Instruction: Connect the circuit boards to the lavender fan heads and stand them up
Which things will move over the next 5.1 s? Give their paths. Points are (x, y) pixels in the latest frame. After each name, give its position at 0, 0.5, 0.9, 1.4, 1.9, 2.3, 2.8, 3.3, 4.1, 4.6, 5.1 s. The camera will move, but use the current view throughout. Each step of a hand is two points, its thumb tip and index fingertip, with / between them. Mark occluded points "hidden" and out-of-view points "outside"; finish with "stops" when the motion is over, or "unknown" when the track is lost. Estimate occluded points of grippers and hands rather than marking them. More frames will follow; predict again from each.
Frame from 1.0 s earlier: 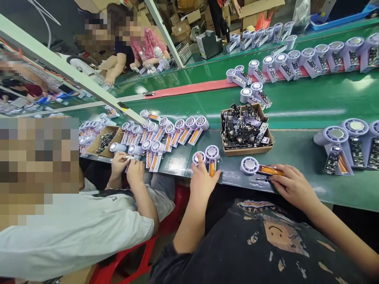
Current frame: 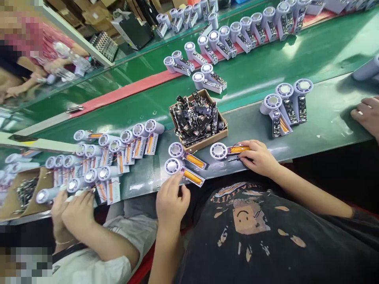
lavender fan with orange battery: (186, 155) (178, 159) (162, 160) stops
lavender fan with orange battery: (183, 171) (165, 172) (151, 172) (165, 168) stops
small black circuit board: (234, 159) (234, 159) (234, 159) (228, 166) (220, 175) (214, 175) (155, 123) (169, 99) (171, 103) (173, 111) (174, 118)
cardboard box of circuit boards: (198, 121) (198, 121) (198, 121) (198, 121) (198, 121) (198, 121) (201, 121) (195, 102) (190, 93) (192, 97) (192, 101)
left hand: (179, 186)/(181, 175) (190, 168)/(195, 154) (179, 166)/(178, 151) (219, 170)/(221, 158) (224, 178)/(225, 166) (214, 179)/(216, 175) (165, 129)/(163, 127) (173, 105)/(171, 104) (176, 109)/(170, 104) (179, 116)/(171, 111) (179, 120)/(172, 116)
right hand: (242, 157)/(240, 158) (243, 156)/(241, 157) (242, 156)/(240, 157) (235, 163)/(234, 164) (230, 174)/(225, 173) (226, 170)/(222, 164) (215, 98)/(209, 107) (210, 84)/(208, 80) (217, 97)/(213, 79) (216, 108)/(216, 85) (219, 117)/(221, 94)

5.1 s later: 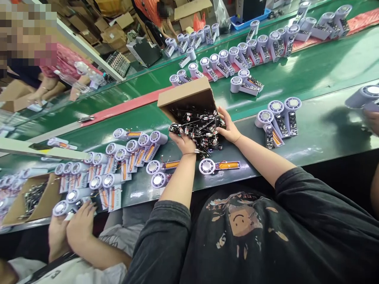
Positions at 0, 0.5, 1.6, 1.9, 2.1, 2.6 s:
small black circuit board: (175, 129) (178, 130) (194, 175) (187, 176) (186, 188) (194, 186)
left hand: (180, 131)/(173, 127) (182, 134)/(175, 130) (197, 178)/(196, 177) (194, 178)/(194, 181) (201, 187)/(194, 188) (201, 182)/(202, 178)
right hand: (216, 129)/(218, 108) (225, 127)/(225, 108) (224, 173)/(218, 165) (224, 169)/(218, 164) (228, 171)/(222, 165) (208, 174)/(209, 174)

